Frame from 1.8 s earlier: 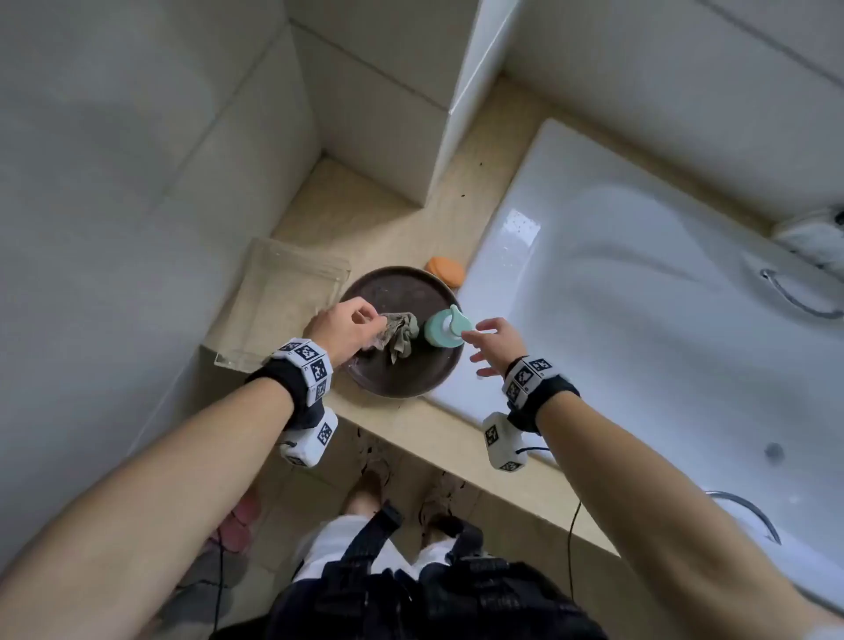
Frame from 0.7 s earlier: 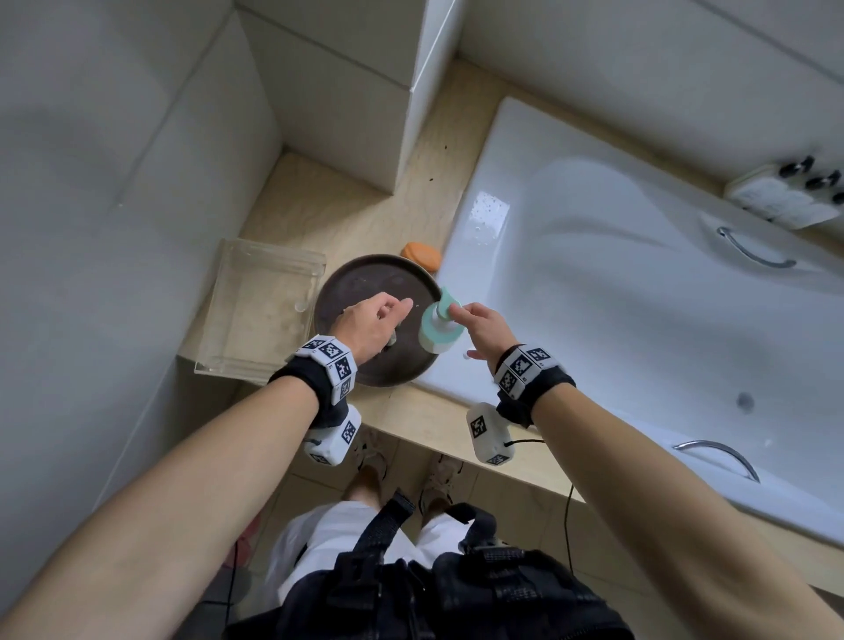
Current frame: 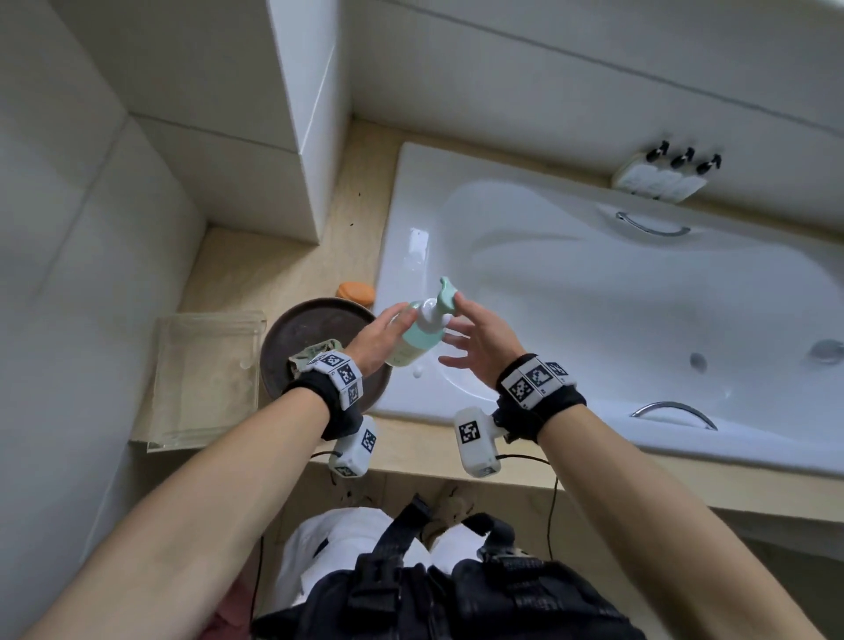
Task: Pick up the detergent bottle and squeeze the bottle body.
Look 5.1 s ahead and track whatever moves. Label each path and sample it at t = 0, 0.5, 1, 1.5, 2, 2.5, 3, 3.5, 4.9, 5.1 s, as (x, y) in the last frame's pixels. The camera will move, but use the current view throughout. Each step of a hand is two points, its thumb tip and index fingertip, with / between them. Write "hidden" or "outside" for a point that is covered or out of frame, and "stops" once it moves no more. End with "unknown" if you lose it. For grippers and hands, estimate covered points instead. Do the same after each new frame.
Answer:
mint green pump detergent bottle: (421, 331) (527, 332) (623, 332) (600, 330) (578, 327) (591, 312) (712, 329) (784, 361) (773, 346) (800, 352)
left hand: (415, 305)/(413, 301) (529, 299)/(522, 301) (633, 296)/(616, 298) (607, 296)/(592, 307) (582, 293)/(568, 306) (595, 277)/(584, 292) (726, 293)/(704, 310) (797, 326)/(770, 336) (788, 313)/(751, 330) (820, 320)/(781, 337)
right hand: (450, 298)/(433, 307) (568, 299)/(534, 305) (663, 290)/(602, 312) (629, 287)/(577, 314) (596, 288)/(556, 312) (627, 255)/(570, 293) (744, 281)/(691, 304) (817, 316)/(756, 332) (815, 299)/(749, 323) (841, 307)/(777, 329)

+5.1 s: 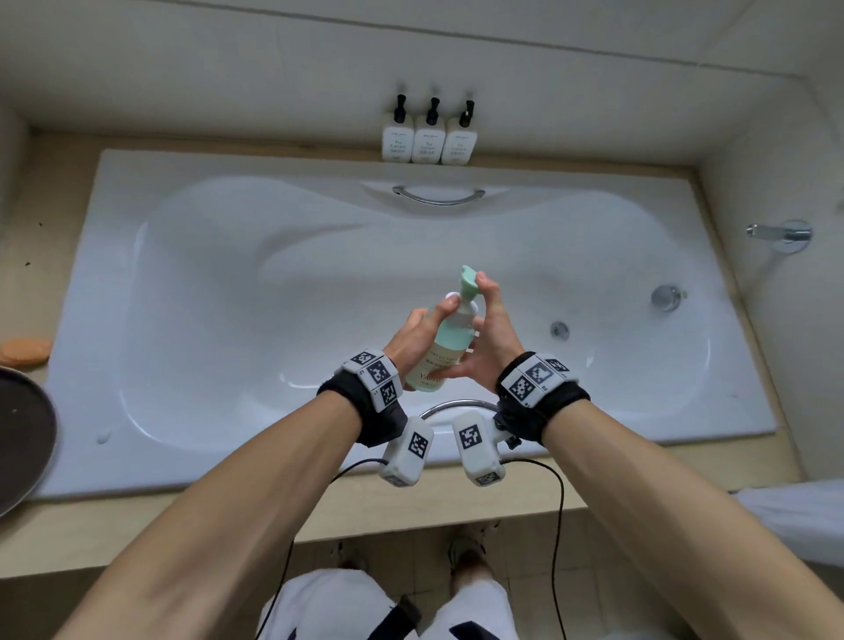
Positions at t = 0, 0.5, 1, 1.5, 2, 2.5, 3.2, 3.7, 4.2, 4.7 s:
mint green pump detergent bottle: (450, 340) (583, 346) (618, 350) (659, 346) (745, 332) (801, 340) outside (835, 389) (793, 428) (725, 440)
left hand: (458, 295)/(455, 319) (594, 302)/(612, 328) (629, 306)/(646, 332) (675, 302)/(686, 330) (782, 292)/(758, 316) (819, 307)/(802, 328) outside/(834, 347) outside/(812, 376) (832, 403)/(770, 412) (748, 414)/(705, 425)
right hand: (470, 274)/(441, 311) (596, 287)/(556, 317) (631, 292)/(589, 325) (690, 283)/(626, 321) (761, 284)/(712, 308) (843, 292)/(777, 317) outside/(834, 343) outside/(808, 367) (829, 394)/(769, 406) (771, 402)/(704, 417)

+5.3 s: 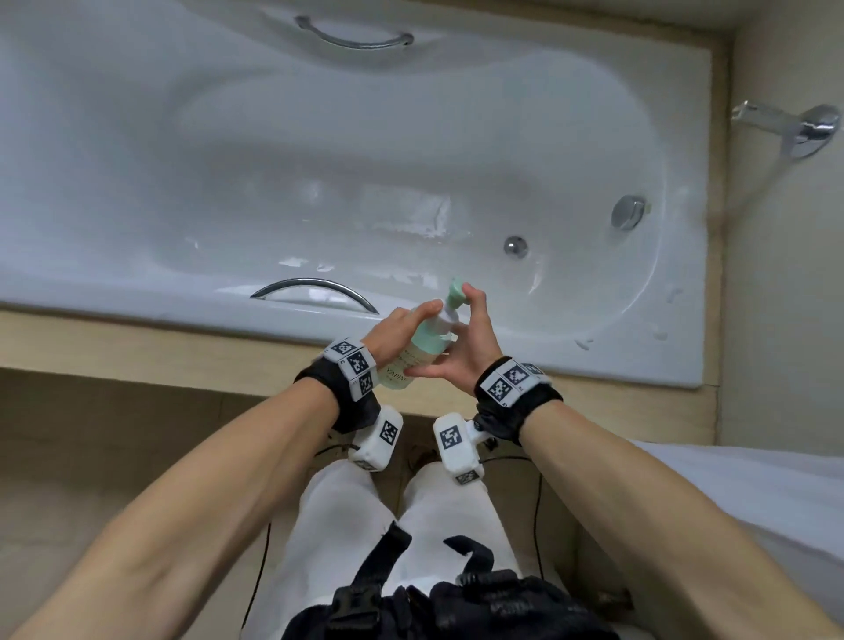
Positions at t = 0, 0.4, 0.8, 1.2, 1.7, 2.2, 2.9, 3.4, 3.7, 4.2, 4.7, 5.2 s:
mint green pump detergent bottle: (423, 343) (336, 345) (284, 343) (208, 321) (128, 332) (55, 305) outside outside outside outside outside outside
left hand: (448, 299)/(452, 335) (338, 302)/(353, 334) (281, 296)/(299, 333) (189, 267)/(215, 297) (105, 280)/(140, 321) (11, 244)/(59, 286) outside outside outside outside outside outside
right hand: (453, 284)/(425, 314) (347, 294)/(331, 318) (294, 286)/(284, 318) (206, 256)/(210, 292) (124, 277)/(128, 308) (41, 237)/(61, 287) outside outside outside outside outside outside

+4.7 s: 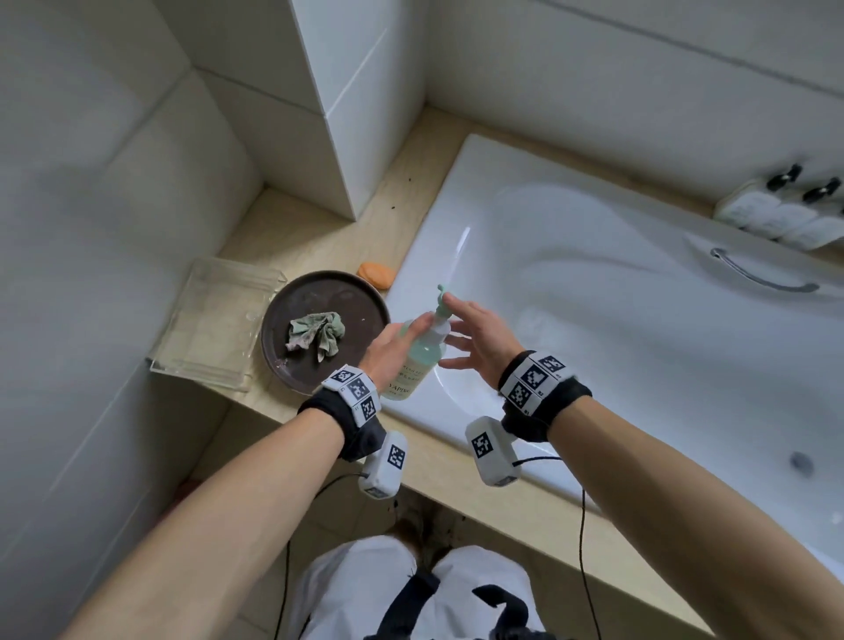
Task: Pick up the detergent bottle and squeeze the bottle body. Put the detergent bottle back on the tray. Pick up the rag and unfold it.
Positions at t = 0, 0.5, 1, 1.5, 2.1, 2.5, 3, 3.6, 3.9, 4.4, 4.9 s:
mint green pump detergent bottle: (421, 354) (393, 335) (345, 312) (348, 289) stops
gray-green rag: (316, 333) (316, 333) (316, 333) (316, 333) (316, 333) (316, 333) (323, 332) (324, 350) (395, 351) (621, 413) (723, 432)
left hand: (437, 308)/(427, 325) (391, 300)/(378, 307) (285, 283)/(286, 290) (275, 284)/(276, 288) (287, 289)/(287, 288) (306, 316)/(303, 306) (312, 333)/(317, 315) (326, 334)/(329, 342) (398, 335)/(389, 345) (597, 421)/(604, 427) (762, 407)/(721, 411)
right hand: (440, 298)/(435, 314) (391, 290)/(399, 293) (330, 280)/(347, 281) (331, 268)/(351, 270) (329, 297)/(358, 298) (334, 334)/(352, 335) (344, 344)/(355, 345) (349, 349)/(359, 355) (422, 346)/(416, 366) (643, 392)/(624, 383) (755, 402)/(728, 394)

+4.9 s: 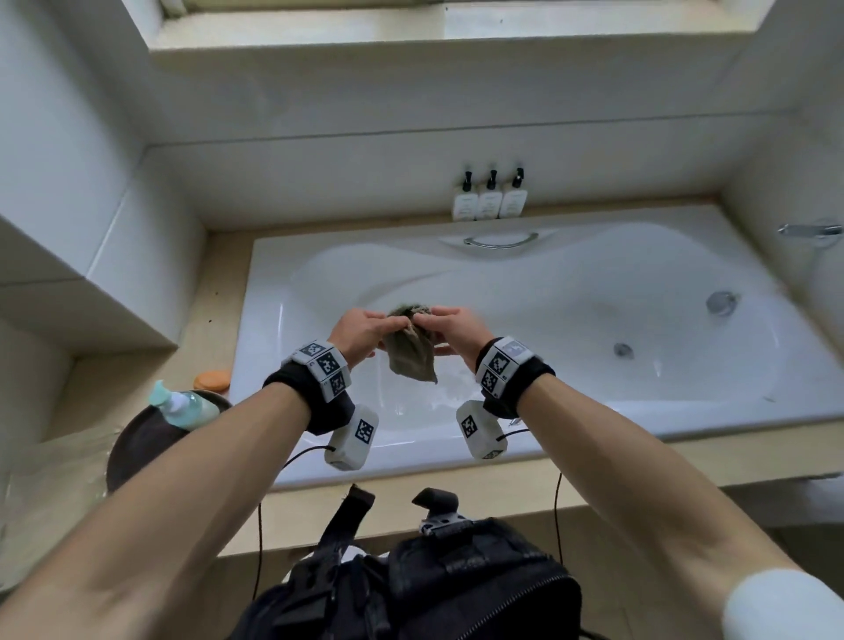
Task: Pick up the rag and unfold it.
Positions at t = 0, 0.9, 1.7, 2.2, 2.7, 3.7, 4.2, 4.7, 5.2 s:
gray-green rag: (411, 344) (422, 295) (406, 297) (386, 302) (405, 283) (423, 309) (411, 301) (421, 295) (413, 298)
left hand: (408, 318)/(404, 333) (394, 291)/(398, 286) (343, 278)/(347, 256) (334, 307)/(336, 310) (392, 303)/(377, 267) (419, 284)/(418, 284) (403, 260)/(411, 258) (406, 258)/(411, 255) (393, 282)/(394, 266)
right hand: (414, 317)/(410, 322) (436, 268)/(430, 277) (453, 277)/(456, 274) (418, 269)/(426, 260) (406, 257)/(417, 248) (438, 266)/(454, 257) (439, 269)/(424, 293) (445, 265)/(425, 279) (440, 298)/(435, 272)

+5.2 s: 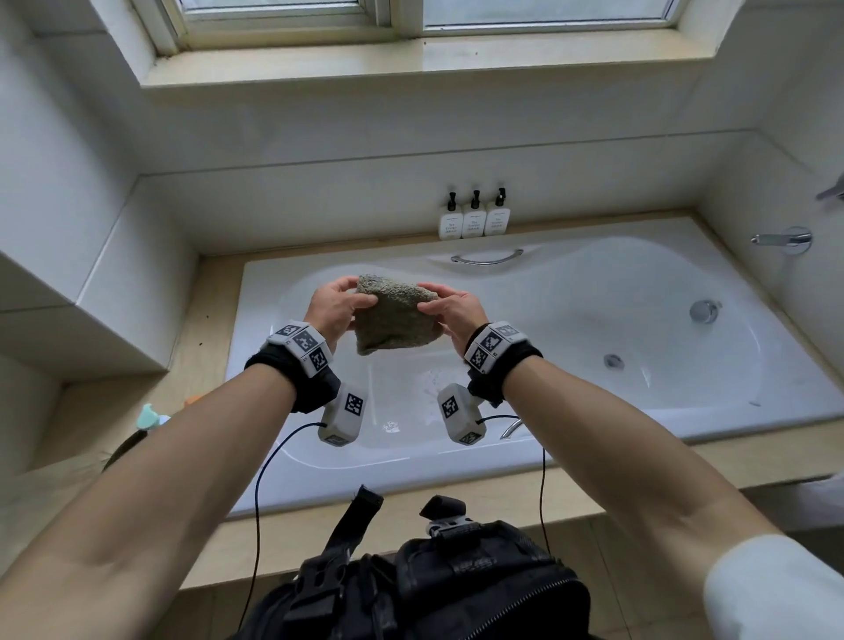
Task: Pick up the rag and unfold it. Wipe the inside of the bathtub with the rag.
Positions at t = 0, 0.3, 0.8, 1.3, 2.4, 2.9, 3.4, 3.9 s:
gray-green rag: (396, 314) (398, 317) (371, 314) (341, 336) (412, 356) (418, 343) (401, 334) (384, 365)
left hand: (375, 299)/(376, 284) (369, 297)/(364, 298) (347, 308)/(348, 288) (319, 346)/(331, 306) (344, 336)/(333, 326) (358, 362)/(356, 353) (352, 368)/(349, 357) (356, 368)/(350, 363)
right hand: (421, 313)/(417, 289) (418, 309)/(417, 305) (387, 290)/(384, 305) (344, 331)/(350, 328) (415, 352)/(413, 350) (417, 341)/(418, 342) (396, 337)/(401, 334) (375, 381)/(369, 375)

